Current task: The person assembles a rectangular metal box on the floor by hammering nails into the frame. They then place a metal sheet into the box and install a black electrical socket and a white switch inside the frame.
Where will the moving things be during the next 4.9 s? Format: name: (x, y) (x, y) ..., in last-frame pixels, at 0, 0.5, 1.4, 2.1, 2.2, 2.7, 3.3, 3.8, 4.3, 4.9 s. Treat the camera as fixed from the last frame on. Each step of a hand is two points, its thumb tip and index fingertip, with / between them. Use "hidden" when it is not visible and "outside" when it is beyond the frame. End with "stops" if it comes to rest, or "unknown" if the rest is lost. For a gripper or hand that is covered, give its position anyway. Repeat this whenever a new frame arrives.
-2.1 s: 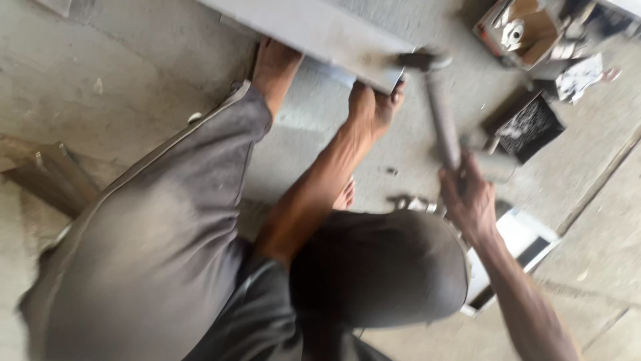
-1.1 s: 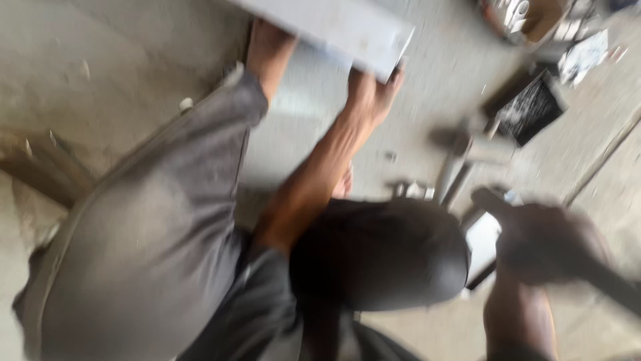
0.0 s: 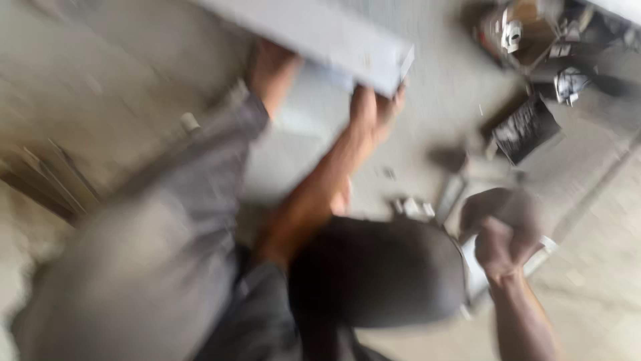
long-handled ball-peen hammer: (516, 209) (570, 279) (441, 99) (472, 127) (442, 109) (425, 113) (470, 157) (379, 158) stops
small rectangular metal block: hidden hidden hidden hidden hidden hidden (343, 101) (220, 79) (95, 116) (74, 133)
left hand: (377, 68)/(389, 72) (370, 60)/(380, 63) (373, 63)/(385, 60) (373, 62)/(384, 60) (370, 64)/(386, 63) (372, 66)/(385, 65) (326, 86)/(326, 94) (238, 65)/(174, 28) (105, 116)/(67, 74) (237, 35)/(233, 14)
right hand: (468, 201)/(461, 207) (477, 212)/(477, 202) (453, 176)/(455, 168) (450, 172)/(456, 159) (448, 182)/(462, 158) (436, 177)/(445, 153) (419, 163)/(425, 161) (412, 194)/(429, 182) (359, 188)/(367, 179) (303, 193)/(304, 185)

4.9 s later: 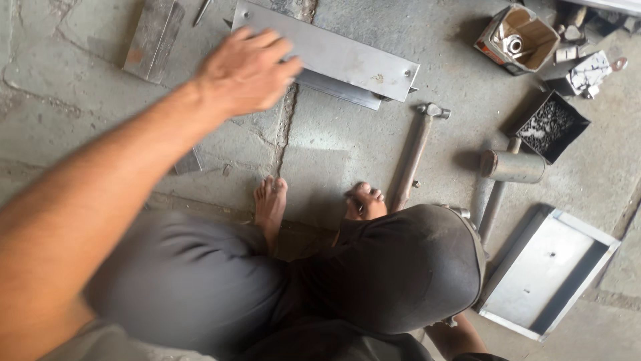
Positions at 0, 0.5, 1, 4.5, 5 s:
long-handled ball-peen hammer: (415, 155) (415, 155) (415, 155) (407, 154) (391, 189)
folded U-shaped metal sheet: (325, 52) (319, 60) (318, 65) hidden (316, 60)
left hand: (285, 79)/(281, 66) (306, 84)/(340, 36) (301, 82)/(339, 41) unknown
right hand: (350, 203)/(350, 196) (344, 206)/(345, 201) (342, 206)/(342, 199) (408, 173)/(420, 159) (387, 199)/(404, 191)

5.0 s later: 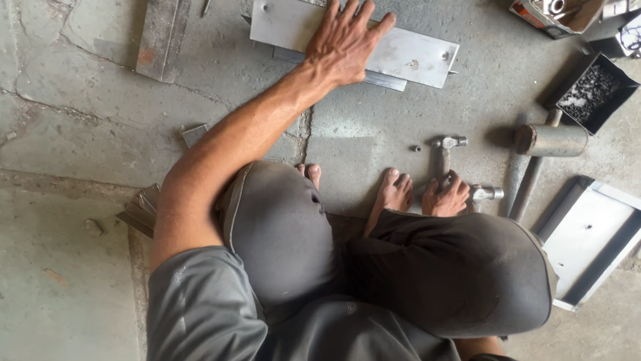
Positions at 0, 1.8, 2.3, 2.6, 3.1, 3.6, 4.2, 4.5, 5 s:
folded U-shaped metal sheet: (355, 42) (84, 46) (451, 86) (471, 92) (437, 77) (430, 78) (408, 83) (430, 85) (419, 83)
rectangular metal frame panel with keyhole: (589, 243) (386, 79) (376, 137) stops
left hand: (352, 55)/(387, 11) (206, 52)/(206, 46) unknown
right hand: (433, 183)/(451, 172) (378, 126)/(375, 113) (426, 85)/(399, 78) (401, 102)/(389, 94) (494, 90)/(522, 67) (501, 77)/(538, 43) (466, 82)/(502, 55) (522, 71)/(543, 55) (470, 79)/(502, 61)

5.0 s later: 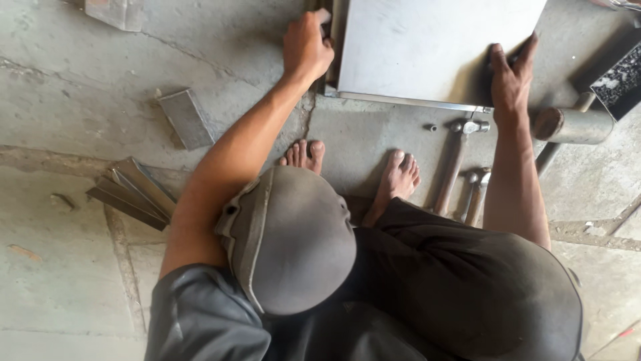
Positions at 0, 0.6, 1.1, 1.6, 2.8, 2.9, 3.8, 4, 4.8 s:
folded U-shaped metal sheet: (436, 48) (487, 48) (405, 45) (399, 52) stops
left hand: (323, 38)/(328, 22) (317, 39)/(323, 18) (308, 48)/(304, 20) (306, 56)/(302, 30) (305, 59)/(301, 32) (306, 59)/(301, 32) (306, 58)/(301, 31) (306, 57)/(302, 31) (301, 54)/(302, 33)
right hand: (496, 51)/(533, 30) (560, 46)/(589, 24) (464, 60)/(497, 39) (465, 59)/(491, 46) (462, 61)/(491, 46) (463, 61)/(491, 46) (463, 60)/(491, 48) (464, 60)/(492, 48) (459, 67)/(493, 47)

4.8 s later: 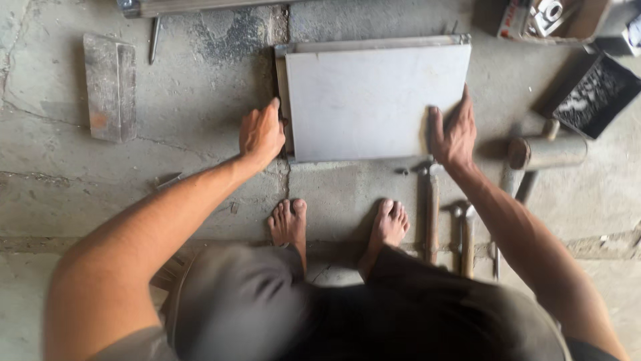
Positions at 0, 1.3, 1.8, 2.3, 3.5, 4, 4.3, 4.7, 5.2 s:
long-handled ball-peen hammer: (432, 211) (432, 211) (432, 211) (432, 211) (432, 211) (432, 211) (442, 222) (477, 228) (472, 226)
folded U-shaped metal sheet: (373, 103) (374, 94) (366, 82) (371, 95) (367, 99) (362, 108) stops
left hand: (278, 121)/(276, 102) (275, 104)/(269, 84) (272, 102)/(267, 84) (273, 107)/(268, 88) (407, 113)/(401, 70) (405, 114)/(397, 74) (402, 115)/(401, 76) stops
right hand: (434, 111)/(468, 86) (446, 92)/(464, 68) (426, 76)/(459, 48) (460, 84)/(483, 49) (433, 102)/(461, 75) (471, 169)/(467, 166) (424, 218)/(442, 208) (473, 201)/(483, 179) (463, 206)/(478, 183)

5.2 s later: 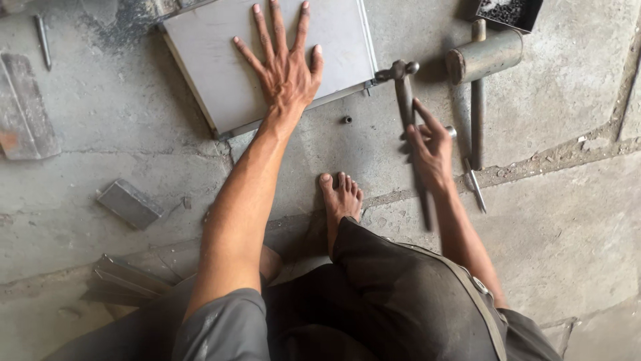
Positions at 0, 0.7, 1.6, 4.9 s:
long-handled ball-peen hammer: (412, 140) (434, 39) (403, 27) hidden
left hand: (319, 46)/(304, 5) (319, 47)/(305, 5) (318, 51)/(305, 5) (306, 48)/(273, 13)
right hand: (411, 130)/(421, 101) (444, 47)/(446, 14) outside (189, 2)/(208, 9)

